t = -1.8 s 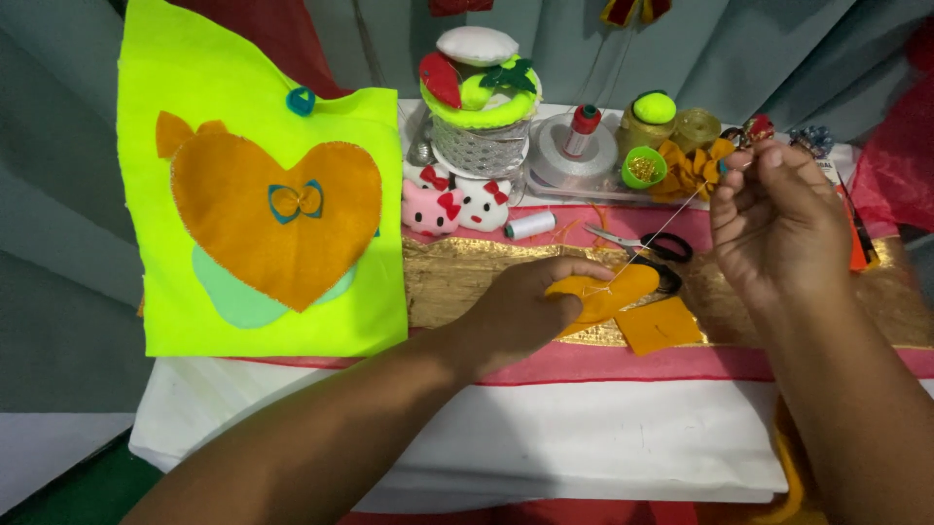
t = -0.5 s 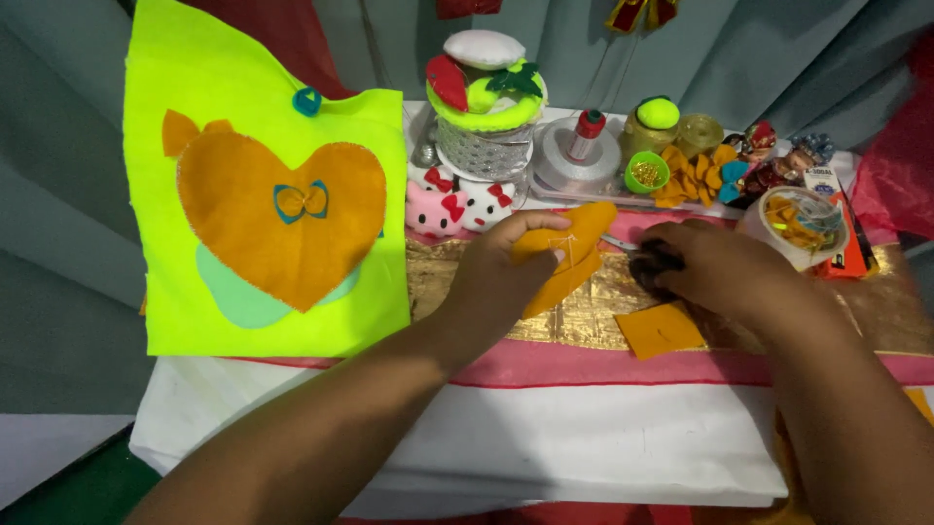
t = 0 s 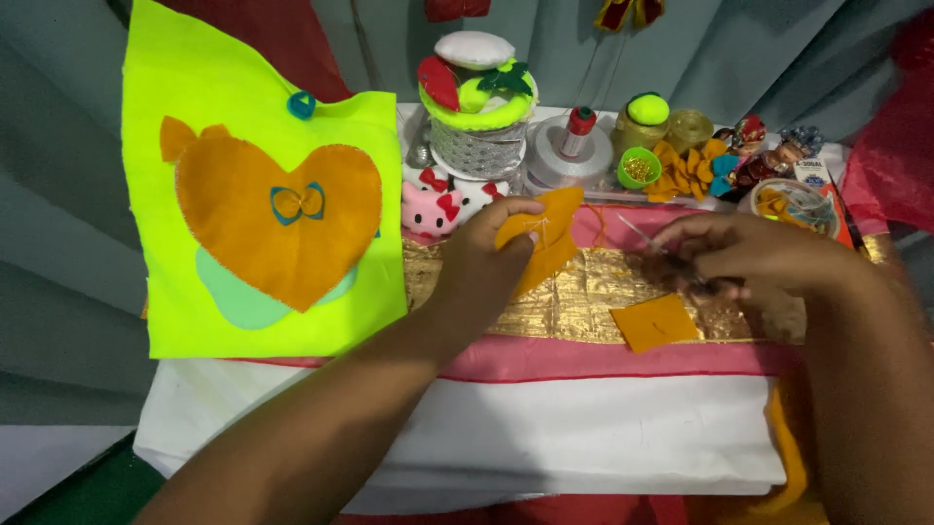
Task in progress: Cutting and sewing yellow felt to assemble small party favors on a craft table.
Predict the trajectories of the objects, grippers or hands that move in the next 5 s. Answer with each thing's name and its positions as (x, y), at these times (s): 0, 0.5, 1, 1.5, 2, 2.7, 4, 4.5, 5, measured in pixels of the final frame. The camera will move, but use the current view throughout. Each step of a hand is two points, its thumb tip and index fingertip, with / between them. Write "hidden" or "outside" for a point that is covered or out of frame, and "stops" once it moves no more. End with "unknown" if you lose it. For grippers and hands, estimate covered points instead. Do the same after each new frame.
small yellow felt piece with bow: (543, 238) (572, 253) (577, 256) (560, 238) (596, 224) (610, 226) (589, 285) (583, 252) (595, 261)
black-handled scissors: (671, 260) (645, 274) (663, 271) (635, 278) (655, 290) stops
left hand: (525, 238)/(542, 211) (545, 260)/(570, 237) (546, 267)/(573, 244) (538, 237)/(548, 222) (578, 276)/(541, 185) (572, 243)/(581, 217) (578, 278)/(584, 258) (562, 251)/(557, 216) (541, 253)/(572, 236)
right hand: (691, 273)/(651, 258) (652, 304)/(616, 264) (675, 297)/(637, 259) (639, 268)/(618, 244) (619, 253)/(612, 225) (634, 251)/(619, 209) (657, 213)/(652, 202) (621, 246)/(638, 238) (644, 239)/(631, 230)

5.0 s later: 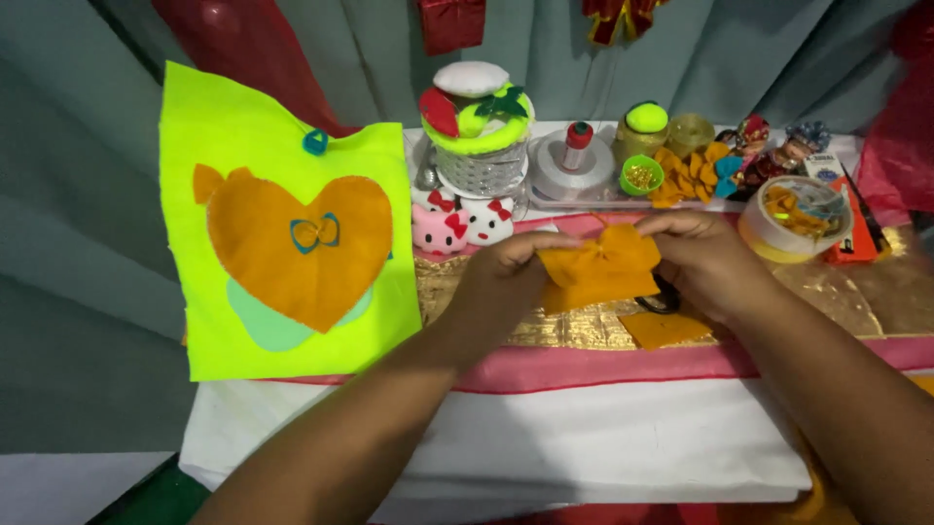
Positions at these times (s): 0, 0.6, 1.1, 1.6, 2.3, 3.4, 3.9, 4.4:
small yellow felt piece with bow: (600, 268) (595, 269) (604, 274) (624, 283) (611, 304) (573, 265) stops
black-handled scissors: (660, 296) (660, 296) (660, 296) (660, 296) (660, 296) (641, 279) (651, 246) (643, 251)
left hand: (544, 264)/(573, 246) (572, 266)/(566, 245) (580, 274)/(575, 247) (591, 298)/(593, 255) (598, 316)/(598, 230) (543, 273)/(570, 236) stops
right hand: (648, 244)/(635, 236) (641, 239)/(624, 241) (615, 249)/(613, 245) (640, 225)/(627, 231) (653, 213)/(628, 214) (648, 282)/(640, 257) (665, 251)/(635, 222) (656, 267)/(627, 229)

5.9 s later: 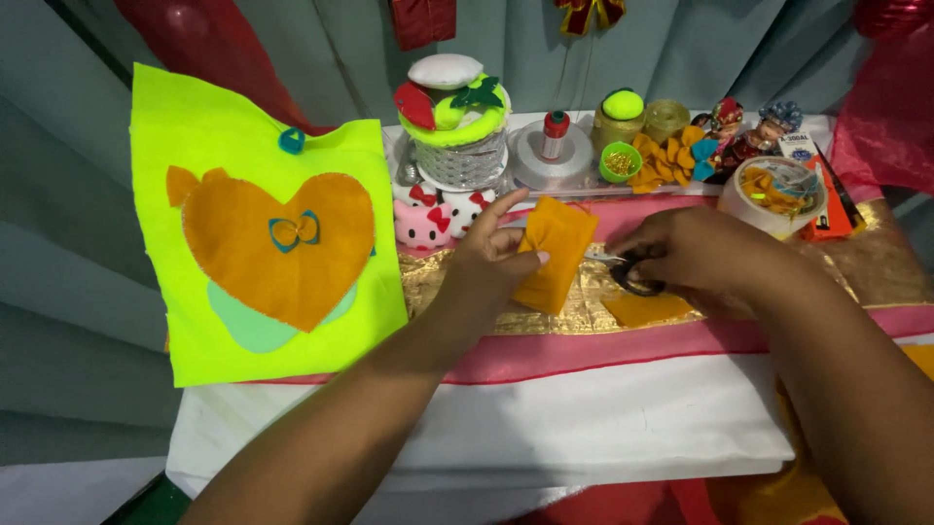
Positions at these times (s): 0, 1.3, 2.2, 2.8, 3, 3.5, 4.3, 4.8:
small yellow felt piece with bow: (555, 254) (577, 232) (281, 152) (290, 158) stops
large yellow felt sheet: (803, 459) (803, 459) (803, 459) (803, 459) (803, 459) (793, 369) (555, 325) (577, 334)
left hand: (545, 256)/(526, 193) (535, 245)/(543, 193) (228, 155)/(224, 118) (240, 181)/(225, 130) (495, 312)/(533, 291) (776, 407)/(805, 368) (518, 247)/(550, 194) (542, 261)/(556, 190)
right hand: (641, 271)/(610, 250) (611, 241)/(613, 166) (605, 247)/(590, 195) (774, 157)/(770, 149) (920, 130)/(857, 121) unknown

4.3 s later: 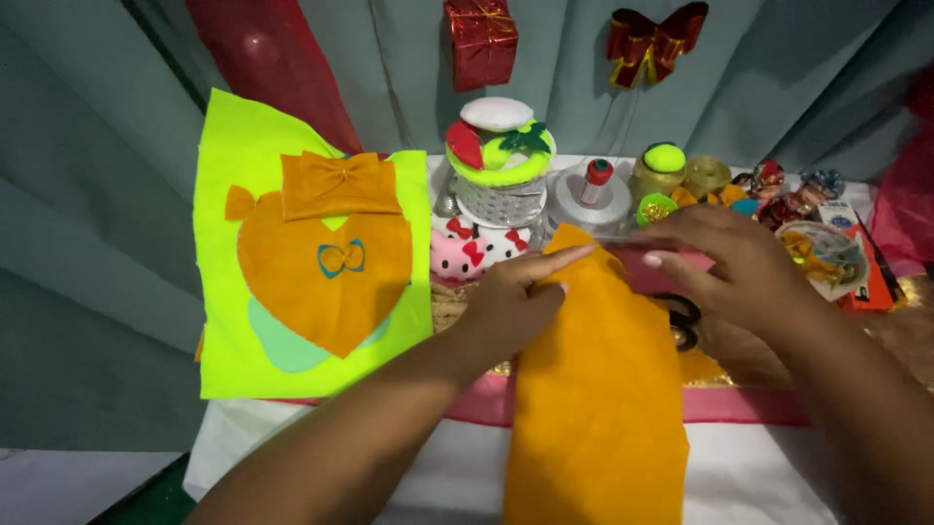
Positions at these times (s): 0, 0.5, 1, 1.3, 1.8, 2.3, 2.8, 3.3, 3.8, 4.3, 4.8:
large yellow felt sheet: (598, 386) (615, 393) (643, 406) (652, 413) (651, 405) (651, 406) (610, 400) (642, 377) (606, 388) (561, 399) (566, 386)
left hand: (553, 295)/(589, 245) (579, 312)/(596, 243) (575, 321)/(588, 259) (571, 314)/(585, 260) (576, 315)/(589, 266) (579, 303)/(593, 264) (613, 339)/(623, 292) (528, 299)/(570, 267) (579, 311)/(591, 303) (536, 277)/(557, 245) (527, 235)/(538, 219)
right hand: (652, 265)/(635, 235) (649, 295)/(669, 300) (666, 259)/(652, 217) (638, 267)/(623, 226) (632, 280)/(617, 265) (641, 273)/(626, 257) (656, 274)/(638, 242) (753, 243)/(766, 222) (720, 258)/(715, 229) (680, 314)/(662, 280) (673, 338)/(681, 324)

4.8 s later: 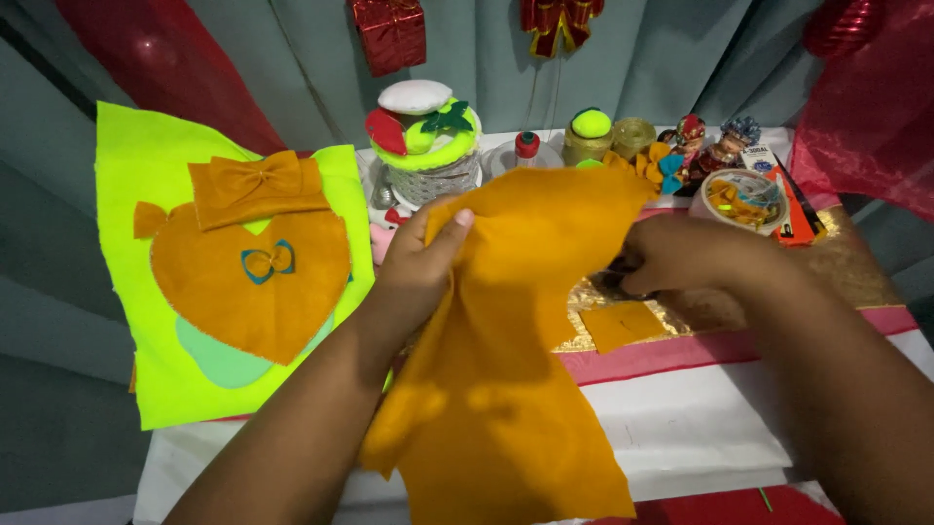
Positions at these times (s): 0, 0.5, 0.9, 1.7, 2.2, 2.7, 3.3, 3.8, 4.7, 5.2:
black-handled scissors: (619, 274) (700, 215) (696, 195) (632, 240) (599, 244) (667, 200) (648, 264) (649, 258) (689, 164) (732, 148)
large yellow felt sheet: (504, 357) (506, 338) (503, 405) (512, 402) (513, 383) (512, 373) (507, 361) (510, 368) (585, 354) (621, 353)
left hand: (459, 213)/(470, 196) (454, 206)/(468, 187) (505, 307)/(522, 309) (500, 286)/(507, 290) (484, 277)/(507, 252) (500, 255)/(503, 244) (481, 235)/(479, 229) (485, 236)/(485, 245) (501, 276)/(511, 226) (465, 281)/(512, 251)
right hand: (619, 296)/(628, 282) (696, 241)/(652, 204) (704, 216)/(668, 193) (626, 277)/(596, 226) (597, 277)/(577, 224) (661, 229)/(637, 185) (668, 275)/(621, 273) (661, 268)/(622, 261) (653, 184)/(669, 128) (703, 180)/(710, 120)

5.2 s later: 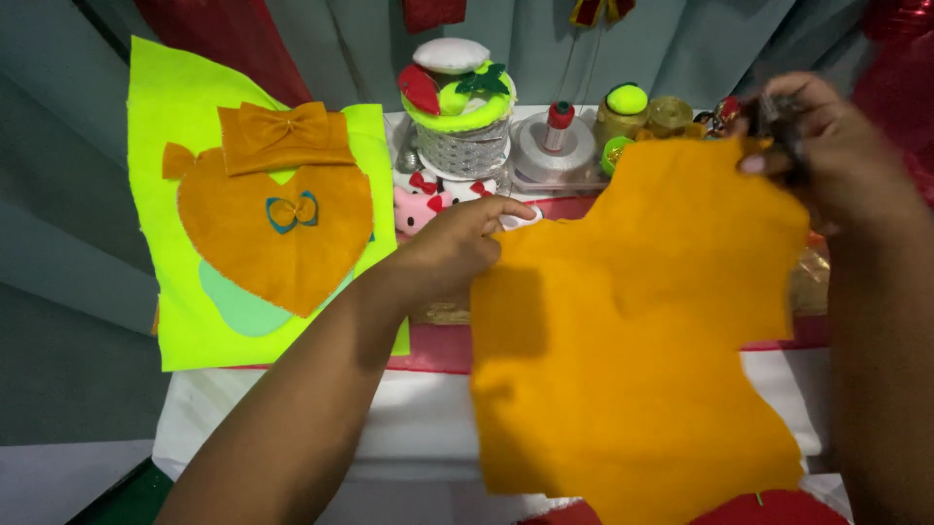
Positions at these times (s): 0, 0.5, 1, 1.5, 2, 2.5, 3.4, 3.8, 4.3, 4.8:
black-handled scissors: (776, 134) (711, 171) (702, 199) (769, 193) (730, 194) (730, 194) (731, 186) (769, 202) (764, 213) (759, 170)
large yellow felt sheet: (642, 335) (627, 349) (611, 363) (619, 355) (629, 362) (626, 367) (624, 364) (616, 358) (618, 358) (610, 364)
left hand: (490, 252)/(539, 225) (567, 276)/(591, 216) (595, 274)/(537, 280) (572, 241)/(543, 267) (582, 264)/(584, 279) (585, 268)/(592, 275) (589, 272)/(592, 278) (574, 255)/(545, 274) (571, 277)/(591, 199) (566, 250)/(528, 268)
right hand: (743, 166)/(756, 103) (699, 204)/(691, 151) (696, 239)/(672, 185) (752, 220)/(721, 164) (733, 223)/(696, 189) (740, 217)/(695, 187) (750, 209)/(704, 168) (789, 215)/(758, 187) (780, 223)/(753, 208) (746, 180)/(715, 144)

